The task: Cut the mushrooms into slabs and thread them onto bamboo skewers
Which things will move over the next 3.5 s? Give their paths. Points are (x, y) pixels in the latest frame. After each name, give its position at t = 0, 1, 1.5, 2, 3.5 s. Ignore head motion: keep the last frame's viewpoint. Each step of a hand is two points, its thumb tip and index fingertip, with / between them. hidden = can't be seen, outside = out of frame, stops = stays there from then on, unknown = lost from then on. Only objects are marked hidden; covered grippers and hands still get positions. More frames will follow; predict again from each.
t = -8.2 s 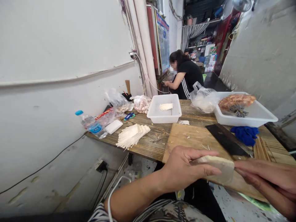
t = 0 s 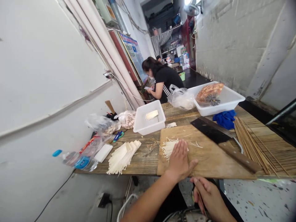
enoki mushroom slab: (175, 148) (177, 146) (177, 147) (176, 150) (141, 111)
bamboo skewer: hidden (192, 179) (190, 167) (191, 169) (148, 111)
left hand: (197, 161)/(186, 143) (187, 153)/(185, 140) (191, 157)/(187, 143) (175, 152)/(169, 137) (171, 157)/(162, 145)

